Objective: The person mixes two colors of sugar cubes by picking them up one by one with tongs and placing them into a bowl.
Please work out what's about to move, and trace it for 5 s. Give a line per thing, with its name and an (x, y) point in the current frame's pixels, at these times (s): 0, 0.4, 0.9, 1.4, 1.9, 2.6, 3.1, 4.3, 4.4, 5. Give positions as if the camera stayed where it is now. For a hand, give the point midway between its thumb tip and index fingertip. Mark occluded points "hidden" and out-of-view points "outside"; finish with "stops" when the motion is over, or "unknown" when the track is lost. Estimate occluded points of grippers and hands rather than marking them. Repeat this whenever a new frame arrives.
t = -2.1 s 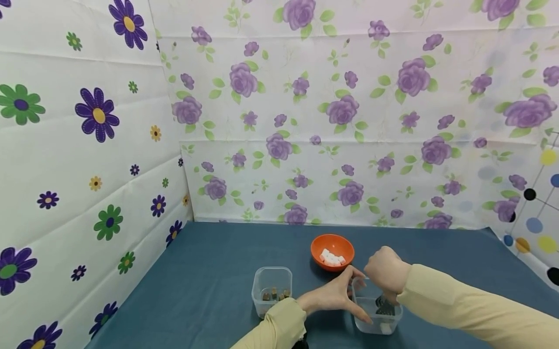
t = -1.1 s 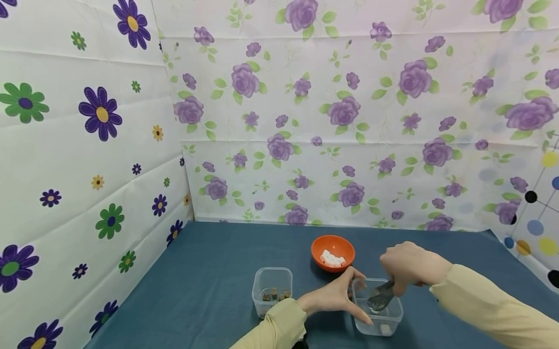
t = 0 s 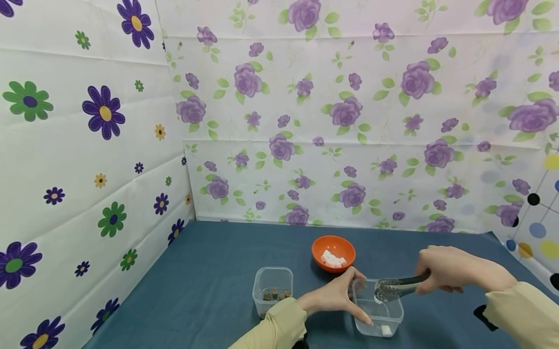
metal tongs: (403, 285) (405, 273) (389, 246) (370, 238) (365, 245) (381, 245) (397, 250) (390, 298) (389, 301) (390, 306)
white sugar cube: (378, 300) (377, 285) (365, 256) (349, 247) (347, 256) hidden hidden hidden hidden hidden
right hand: (415, 291) (417, 278) (401, 252) (378, 243) (369, 248) (391, 247) (403, 257) (403, 295) (401, 298) (395, 304)

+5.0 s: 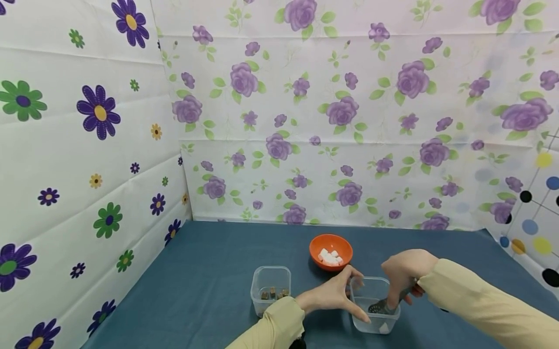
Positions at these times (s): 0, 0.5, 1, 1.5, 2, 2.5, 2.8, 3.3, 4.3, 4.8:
metal tongs: (387, 303) (386, 305) (381, 295) (390, 284) (399, 261) (383, 242) (372, 239) (366, 241) (365, 243) (370, 245)
white sugar cube: (383, 329) (383, 329) (378, 314) (373, 300) (376, 274) (361, 250) (351, 247) (347, 247) hidden hidden
right hand: (392, 301) (393, 302) (391, 294) (402, 285) (413, 266) (396, 248) (384, 243) (374, 246) (373, 251) (374, 255)

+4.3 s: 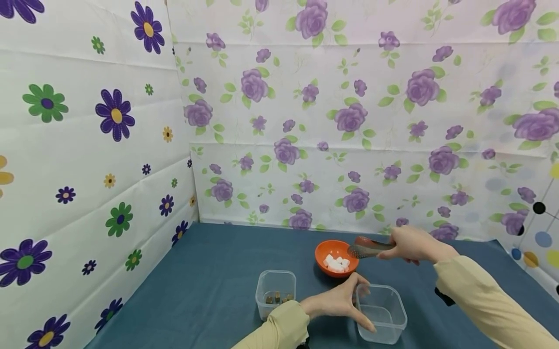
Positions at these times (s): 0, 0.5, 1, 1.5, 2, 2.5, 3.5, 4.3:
metal tongs: (372, 249) (377, 252) (385, 252) (384, 252) (371, 259) (347, 273) (325, 280) (310, 278)
left hand: (363, 298) (363, 296) (363, 292) (354, 290) (318, 265) (284, 260) (265, 279) (270, 283)
right hand: (380, 257) (381, 262) (387, 264) (386, 265) (374, 270) (351, 283) (333, 290) (324, 285)

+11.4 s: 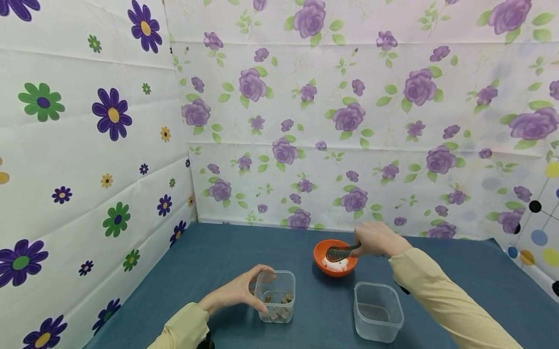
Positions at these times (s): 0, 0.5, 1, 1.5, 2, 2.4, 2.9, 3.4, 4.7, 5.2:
metal tongs: (343, 252) (341, 250) (313, 256) (293, 276) (281, 287) (278, 288) (277, 290) (283, 281) (340, 248) (341, 251)
brown sugar cube: hidden hidden hidden hidden hidden hidden hidden (270, 291) (327, 253) (325, 263)
right hand: (353, 251) (351, 250) (325, 260) (305, 276) (291, 282) (288, 285) (288, 284) (295, 278) (348, 249) (350, 251)

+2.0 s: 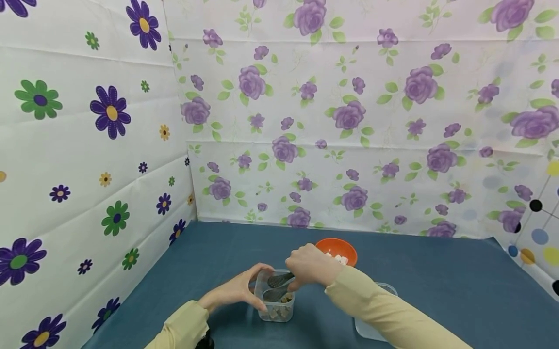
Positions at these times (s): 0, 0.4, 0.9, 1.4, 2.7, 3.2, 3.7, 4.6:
metal tongs: (280, 286) (278, 287) (277, 289) (282, 280) (340, 247) (341, 250) (335, 250) (296, 267)
brown sugar cube: hidden hidden hidden (270, 290) (327, 252) (325, 262) (325, 262) hidden
right hand: (291, 281) (288, 284) (288, 283) (295, 277) (348, 248) (350, 250) (346, 249) (310, 268)

